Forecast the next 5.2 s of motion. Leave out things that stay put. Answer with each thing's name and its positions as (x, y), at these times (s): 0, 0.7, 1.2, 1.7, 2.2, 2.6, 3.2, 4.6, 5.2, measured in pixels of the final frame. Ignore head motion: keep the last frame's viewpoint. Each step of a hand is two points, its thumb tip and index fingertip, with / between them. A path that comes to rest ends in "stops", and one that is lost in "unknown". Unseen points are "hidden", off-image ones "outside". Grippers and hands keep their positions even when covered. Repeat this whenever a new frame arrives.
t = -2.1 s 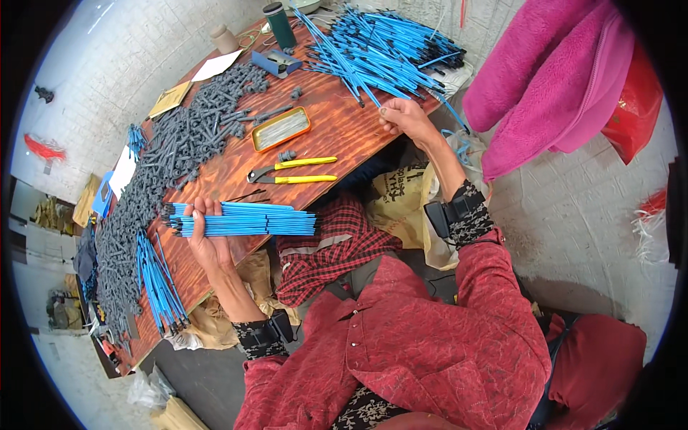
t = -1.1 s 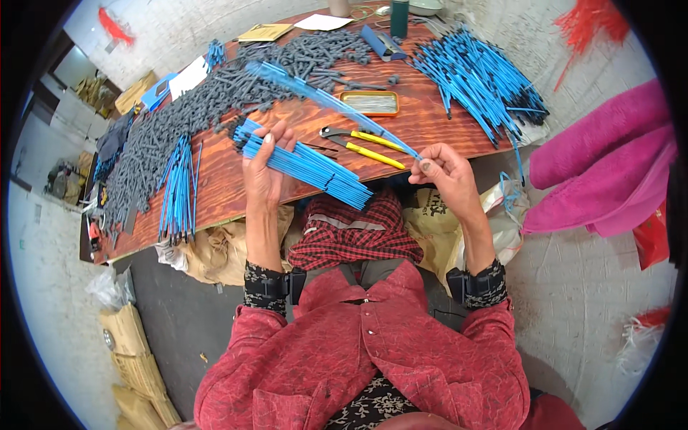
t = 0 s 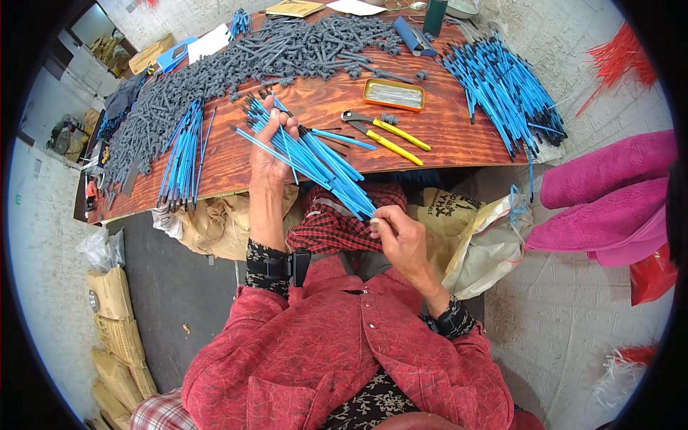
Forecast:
bundle of blue umbrella ribs with black tips: (312, 159) (310, 172) (319, 193) (316, 159) (315, 158) (319, 157) stops
left hand: (275, 114)/(275, 98) (285, 142)/(295, 122) (332, 189)/(333, 174) (328, 137)/(331, 125) (330, 143)/(333, 134) (331, 140)/(338, 137) (331, 134)/(339, 132) (328, 128)/(334, 121) (329, 129)/(334, 120)
right hand: (379, 220)/(378, 215) (370, 234)/(372, 224) (344, 216)/(326, 178) (347, 128)/(346, 117) (312, 124)/(319, 122) (314, 123)/(324, 120) (318, 115)/(325, 116) (413, 353)/(407, 378) (407, 323)/(373, 334)

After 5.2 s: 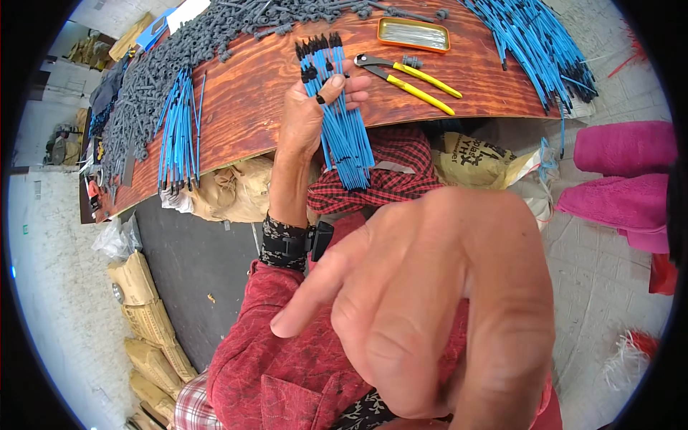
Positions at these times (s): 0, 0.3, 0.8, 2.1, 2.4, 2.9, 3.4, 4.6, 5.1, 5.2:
bundle of blue umbrella ribs with black tips: (339, 113) (334, 112) (334, 111) (349, 138) (351, 142) (356, 149) stops
left hand: (343, 77)/(346, 65) (334, 77)/(339, 66) (339, 95)/(344, 83) (355, 121)/(359, 111) (357, 121)/(360, 112) (366, 136)/(371, 127) stops
right hand: (489, 388)/(454, 413) (489, 371)/(429, 399) (418, 41)/(379, 36) (372, 150)/(346, 154) (379, 162)/(358, 171) (381, 167)/(381, 164) (414, 32)/(413, 28) (413, 44)/(414, 44) (420, 35)/(421, 32) (421, 35)/(423, 32)

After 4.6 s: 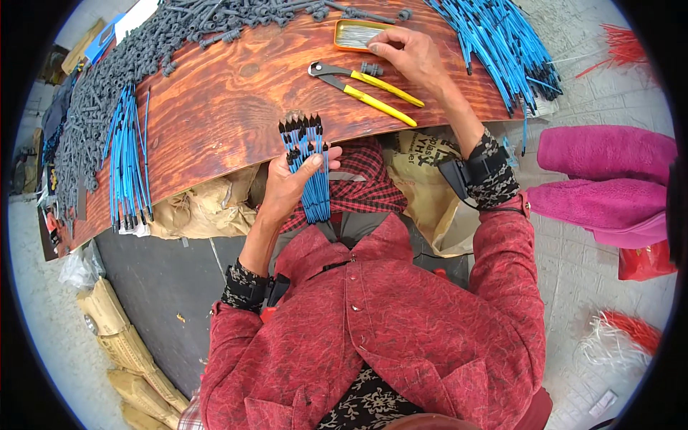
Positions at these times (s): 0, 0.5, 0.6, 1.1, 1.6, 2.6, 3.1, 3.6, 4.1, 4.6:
right hand: (375, 49)/(376, 48) (383, 37)/(383, 34) (384, 37)/(385, 34) (349, 117)/(339, 112) (347, 114)/(341, 109) (347, 112)/(333, 109) (339, 113)/(333, 112) (341, 111)/(335, 106) (339, 109)/(335, 106) (336, 112)/(333, 113)

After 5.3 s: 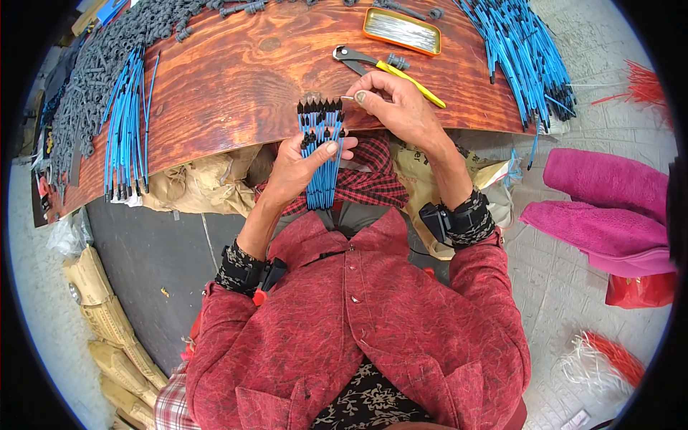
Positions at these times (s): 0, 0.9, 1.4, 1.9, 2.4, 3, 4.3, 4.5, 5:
thin metal wire: (347, 98) (344, 97) (345, 96) (342, 97) (335, 99) stops
right hand: (357, 97)/(353, 99) (357, 94)/(357, 94) (362, 92)/(361, 88) (357, 95)/(355, 91) (350, 97)/(344, 98) stops

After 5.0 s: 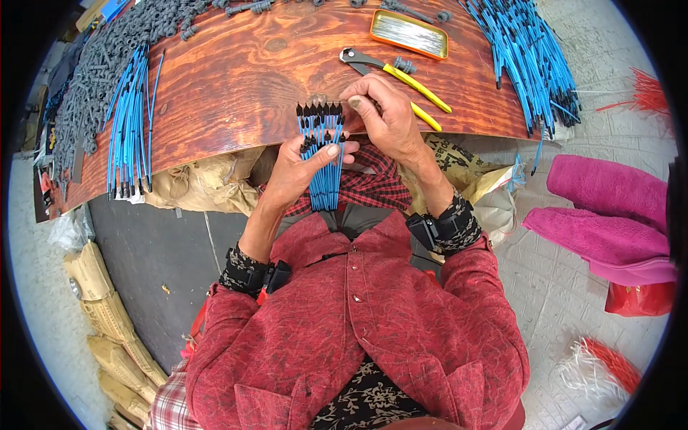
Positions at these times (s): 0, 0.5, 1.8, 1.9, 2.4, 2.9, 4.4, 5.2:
thin metal wire: (337, 101) (332, 101) (316, 103) (316, 103) (314, 103) (311, 103) (301, 99) (297, 101)
left hand: (337, 146)/(344, 133) (337, 147)/(345, 134) (338, 149)/(343, 138) (338, 148)/(343, 138) (336, 147)/(343, 137) (336, 145)/(343, 135) (326, 145)/(331, 133) (326, 149)/(330, 139)
right hand: (355, 100)/(351, 98) (347, 100)/(344, 98) (332, 102)/(329, 96) (332, 104)/(329, 97) (328, 103)/(329, 98) (327, 101)/(326, 96) (317, 96)/(315, 93) (311, 100)/(308, 95)

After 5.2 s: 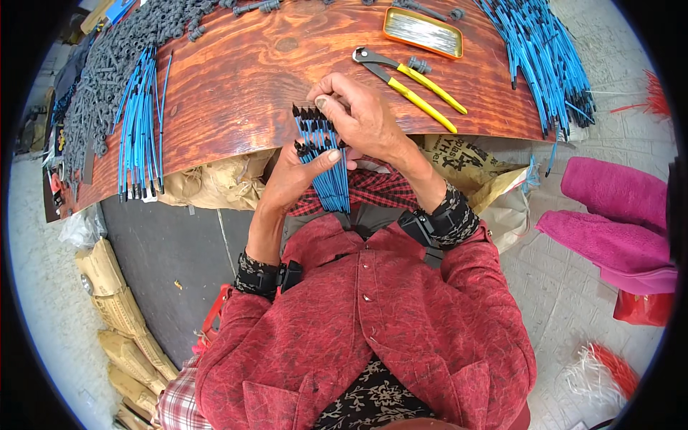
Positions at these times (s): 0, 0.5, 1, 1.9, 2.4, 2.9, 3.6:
thin metal wire: (310, 103) (306, 98) (312, 98) (324, 98) (322, 100) stops
left hand: (339, 152)/(344, 141) (337, 148)/(341, 136) (336, 148)/(338, 136) (335, 143)/(338, 129) stops
right hand: (323, 102)/(321, 97) (323, 95)/(319, 88) (326, 89)/(327, 85) (358, 116)/(351, 115) (351, 116)/(346, 110) (348, 118)/(343, 111) (340, 113)/(336, 106)

